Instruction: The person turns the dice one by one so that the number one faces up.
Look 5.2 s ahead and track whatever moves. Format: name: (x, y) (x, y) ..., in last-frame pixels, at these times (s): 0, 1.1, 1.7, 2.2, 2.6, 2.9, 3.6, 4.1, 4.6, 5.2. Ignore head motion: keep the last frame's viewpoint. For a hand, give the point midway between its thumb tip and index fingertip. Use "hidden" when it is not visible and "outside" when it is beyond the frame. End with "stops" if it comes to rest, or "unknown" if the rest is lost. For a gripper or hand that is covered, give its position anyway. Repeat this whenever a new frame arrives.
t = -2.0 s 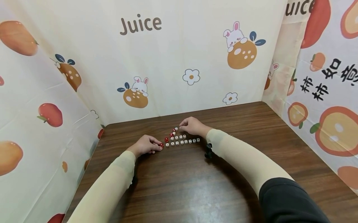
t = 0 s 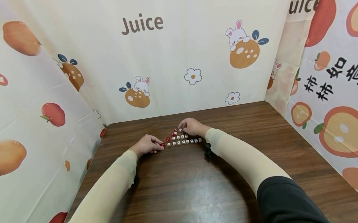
white die: (181, 130) (182, 130) (183, 129) (186, 130) (190, 132) (190, 134) stops
right hand: (181, 129) (181, 132) (183, 132) (187, 132) (191, 135) (191, 137) (192, 138) (192, 138) (190, 136) (183, 129)

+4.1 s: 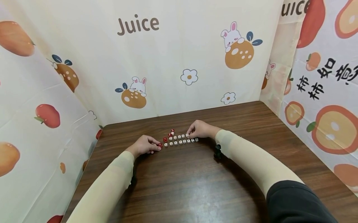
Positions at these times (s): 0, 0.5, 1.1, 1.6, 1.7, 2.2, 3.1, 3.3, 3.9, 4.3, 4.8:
red translucent die: (172, 131) (172, 131) (172, 131) (172, 131) (173, 130) (174, 130) (175, 131) (175, 131) (182, 128) (188, 130) (191, 132)
right hand: (188, 138) (186, 136) (180, 130) (174, 129) (174, 129) (174, 131) (174, 133) (175, 133) (183, 132) (189, 133) (192, 136)

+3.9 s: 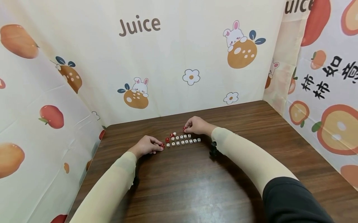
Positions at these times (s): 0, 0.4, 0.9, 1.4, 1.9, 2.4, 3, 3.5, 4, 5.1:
red translucent die: (185, 128) (190, 130) (193, 132) (194, 134) stops
right hand: (185, 132) (191, 133) (194, 136) (195, 138) (195, 138) (195, 138) (194, 137) (186, 133) (175, 132) (174, 134)

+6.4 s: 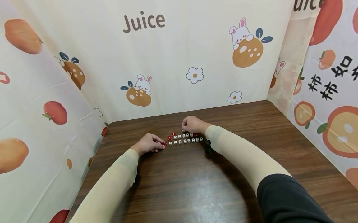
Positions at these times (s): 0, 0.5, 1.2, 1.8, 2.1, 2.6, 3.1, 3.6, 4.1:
white die: (183, 131) (183, 130) (184, 130) (184, 130) (185, 129) (192, 128) (201, 131) stops
right hand: (184, 129) (187, 128) (184, 129) (185, 132) (185, 132) (193, 130) (201, 133) stops

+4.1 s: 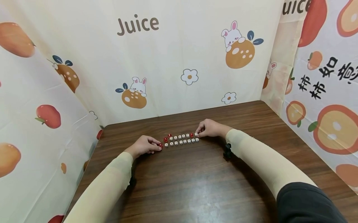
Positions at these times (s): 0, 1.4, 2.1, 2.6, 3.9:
left hand: (160, 148) (164, 137) stops

